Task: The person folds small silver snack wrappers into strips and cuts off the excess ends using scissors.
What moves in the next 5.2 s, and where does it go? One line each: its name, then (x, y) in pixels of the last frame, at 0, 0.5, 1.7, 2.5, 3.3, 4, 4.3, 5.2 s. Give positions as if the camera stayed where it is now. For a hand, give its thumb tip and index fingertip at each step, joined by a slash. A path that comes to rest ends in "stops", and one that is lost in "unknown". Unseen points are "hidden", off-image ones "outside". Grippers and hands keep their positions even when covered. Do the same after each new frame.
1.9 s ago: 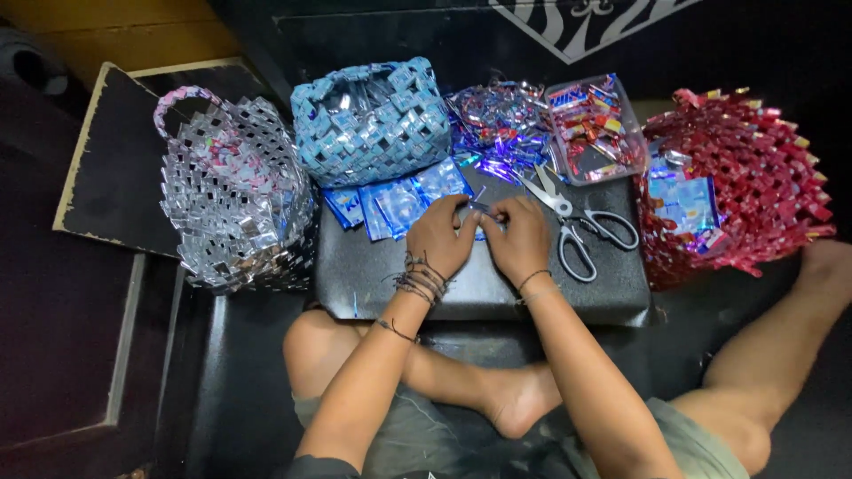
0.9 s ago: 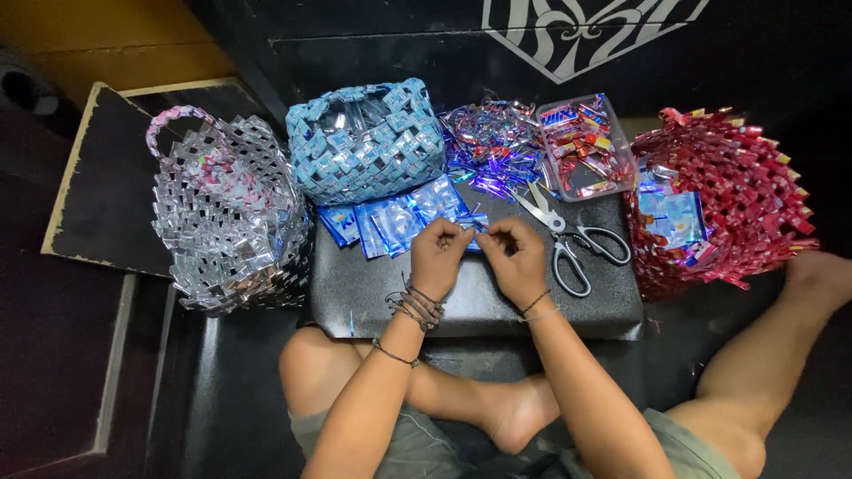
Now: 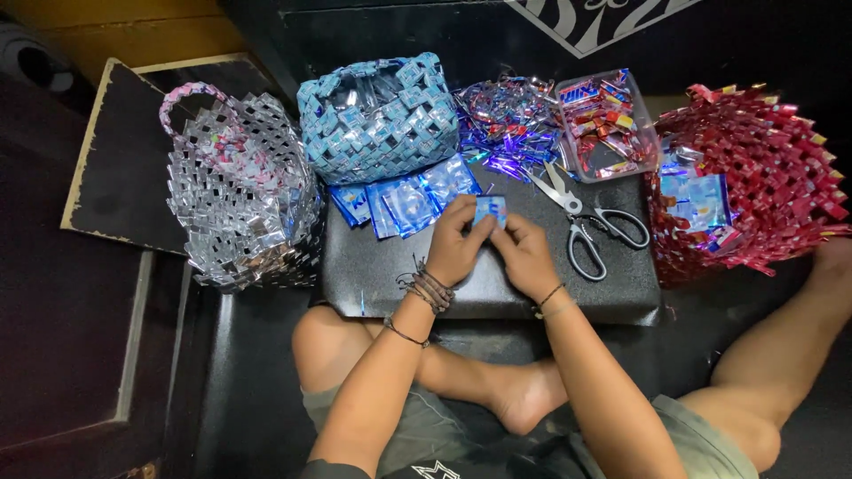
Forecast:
blue and silver snack wrapper: (490, 210) (483, 210) (486, 226) (490, 228) (492, 228) (492, 231) (494, 228) (506, 220)
black and grey handled scissors: (578, 210) (578, 210) (546, 252) (547, 250) (547, 249) (548, 250) (558, 246) (592, 241)
left hand: (492, 217)/(494, 221) (486, 210)/(482, 203) (497, 223)/(488, 242) (496, 225)/(498, 232) (500, 225)/(499, 237) (506, 225)/(490, 244) (503, 224)/(492, 243) (500, 225)/(513, 223)
right hand: (492, 229)/(489, 235) (564, 246)/(566, 220) (552, 288)/(549, 248) (553, 286)/(551, 249) (555, 284)/(553, 247) (556, 286)/(552, 253) (563, 282)/(563, 250) (525, 239)/(525, 226)

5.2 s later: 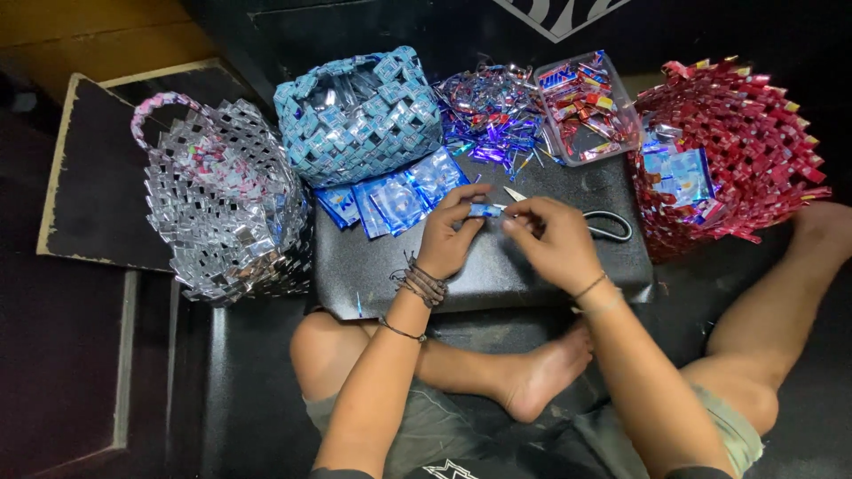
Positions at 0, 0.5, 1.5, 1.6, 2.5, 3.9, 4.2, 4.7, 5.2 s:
blue and silver snack wrapper: (487, 212) (492, 215) (496, 216) (497, 219) (521, 219) (519, 216) (513, 210) (489, 209) (472, 219)
left hand: (482, 217)/(494, 214) (483, 220)/(491, 236) (488, 220)/(497, 237) (494, 221)/(499, 234) (516, 232)/(527, 222) (508, 231)/(516, 224) (499, 227)/(507, 218) (496, 236)/(497, 215) (473, 226)/(474, 232)
right hand: (507, 229)/(506, 216) (511, 211)/(507, 208) (523, 226)/(520, 204) (521, 224)/(516, 209) (534, 216)/(531, 192) (529, 220)/(540, 203) (522, 222)/(532, 200) (500, 230)/(508, 203) (478, 245)/(475, 233)

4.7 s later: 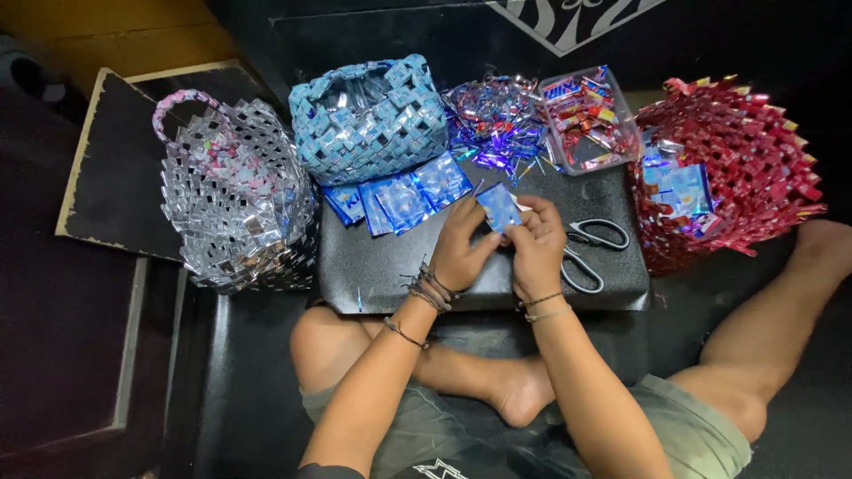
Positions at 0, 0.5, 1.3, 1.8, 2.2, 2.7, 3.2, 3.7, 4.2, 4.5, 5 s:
blue and silver snack wrapper: (499, 208) (482, 216) (468, 219) (477, 219) (478, 227) (482, 230) (482, 230) (483, 223) (482, 214) stops
black and grey handled scissors: (564, 233) (564, 233) (549, 231) (550, 236) (531, 240) (533, 240) (536, 242) (554, 227) stops
left hand: (505, 234)/(506, 214) (482, 223)/(483, 229) (470, 217)/(479, 216) (476, 216)/(479, 230) (482, 223)/(487, 234) (488, 227)/(482, 244) (488, 228)/(480, 247) (482, 223)/(488, 230) (465, 226)/(485, 211) (462, 229)/(481, 207) (468, 222)/(476, 224)
right hand: (508, 228)/(518, 203) (487, 243)/(484, 231) (579, 285)/(584, 234) (563, 279)/(560, 230) (541, 281)/(536, 236) (546, 275)/(538, 238) (549, 278)/(541, 244) (568, 265)/(568, 217) (498, 237)/(495, 217) (495, 224)/(497, 215) (492, 217)/(487, 224)

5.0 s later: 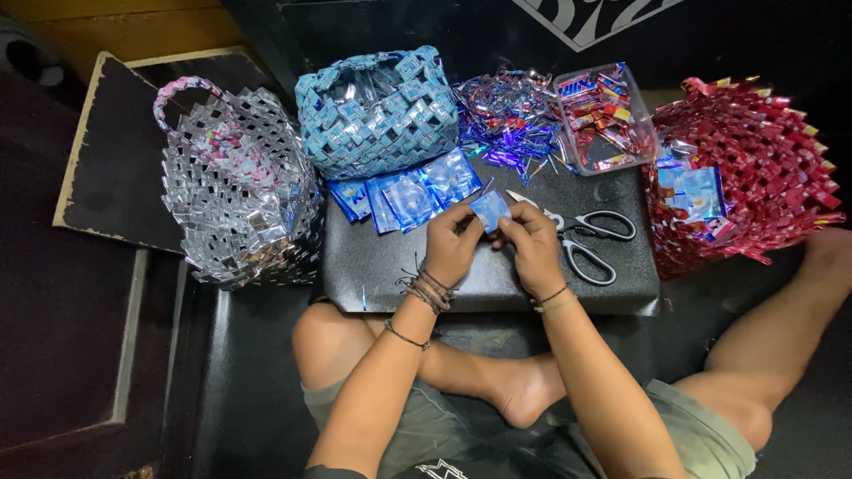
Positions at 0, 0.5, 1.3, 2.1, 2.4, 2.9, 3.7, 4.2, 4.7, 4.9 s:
blue and silver snack wrapper: (490, 210) (483, 216) (492, 211) (491, 233) (468, 238) (479, 245) (480, 247) (484, 226) (489, 218) (488, 217)
left hand: (477, 221)/(485, 223) (460, 223)/(473, 199) (483, 212)/(489, 217) (474, 223)/(482, 232) (462, 216)/(468, 231) (480, 213)/(473, 242) (475, 225)/(468, 243) (480, 236)/(485, 218) (474, 221)/(491, 205) (471, 214)/(486, 207)
right hand: (501, 217)/(496, 224) (472, 243)/(492, 224) (500, 222)/(499, 210) (499, 222)/(498, 214) (477, 241)/(480, 224) (494, 223)/(484, 235) (493, 222)/(487, 239) (498, 221)/(497, 216) (493, 224)/(504, 202) (502, 220)/(506, 201)

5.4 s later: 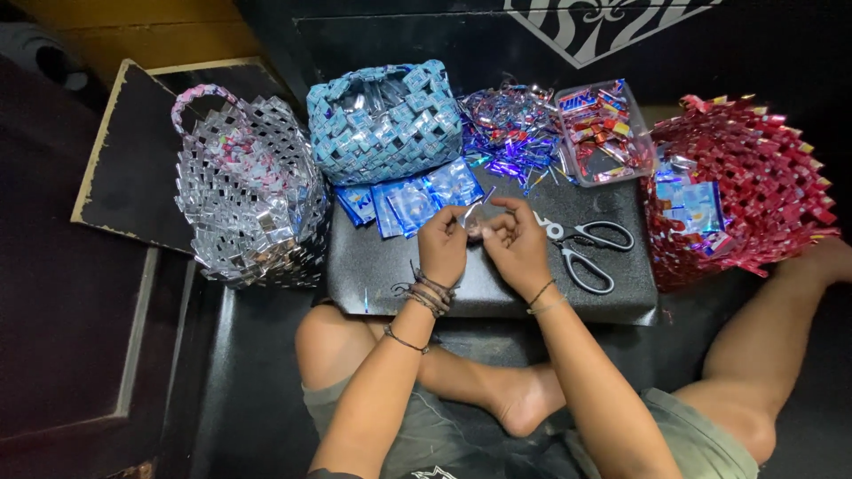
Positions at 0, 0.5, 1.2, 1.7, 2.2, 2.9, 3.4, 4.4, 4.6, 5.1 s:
blue and silver snack wrapper: (474, 221) (468, 219) (487, 209) (479, 209) (474, 216) (480, 213) (479, 213) (484, 219) stops
left hand: (457, 220)/(473, 216) (451, 215)/(462, 212) (485, 226)/(473, 219) (474, 217)/(472, 228) (467, 214)/(467, 229) (471, 216)/(473, 221) (470, 215)/(475, 222) (480, 221)/(479, 234) stops
right hand: (485, 233)/(493, 202) (480, 232)/(485, 219) (496, 220)/(489, 224) (498, 222)/(486, 226) (489, 224)/(479, 230) (497, 217)/(486, 220) (494, 223)/(484, 221) (486, 229)/(487, 230) (491, 229)/(486, 236) (488, 234)/(485, 238)

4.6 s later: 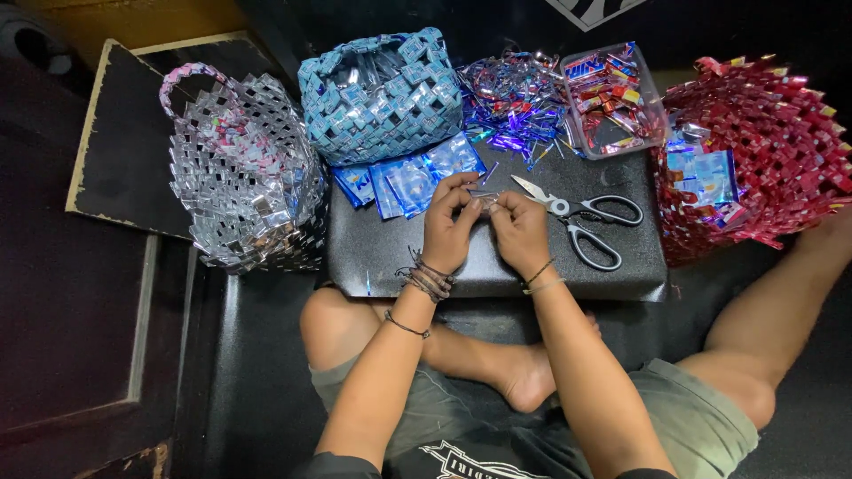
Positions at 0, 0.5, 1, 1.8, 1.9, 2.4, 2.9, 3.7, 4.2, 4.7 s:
left hand: (479, 199)/(478, 215) (483, 201)/(482, 219) (460, 197)/(461, 218) (471, 204)/(472, 193) (466, 202)/(465, 183) (471, 205)/(478, 199) (479, 205)/(478, 207) (470, 206)/(476, 199) (472, 205)/(477, 199) (472, 206)/(474, 187)
right hand: (494, 207)/(489, 213) (491, 211)/(488, 216) (495, 212)/(485, 207) (503, 200)/(499, 206) (498, 203)/(493, 207) (490, 212)/(496, 216) (487, 209)/(493, 188) (497, 206)/(491, 196) (500, 217)/(491, 210) (487, 210)/(488, 205)

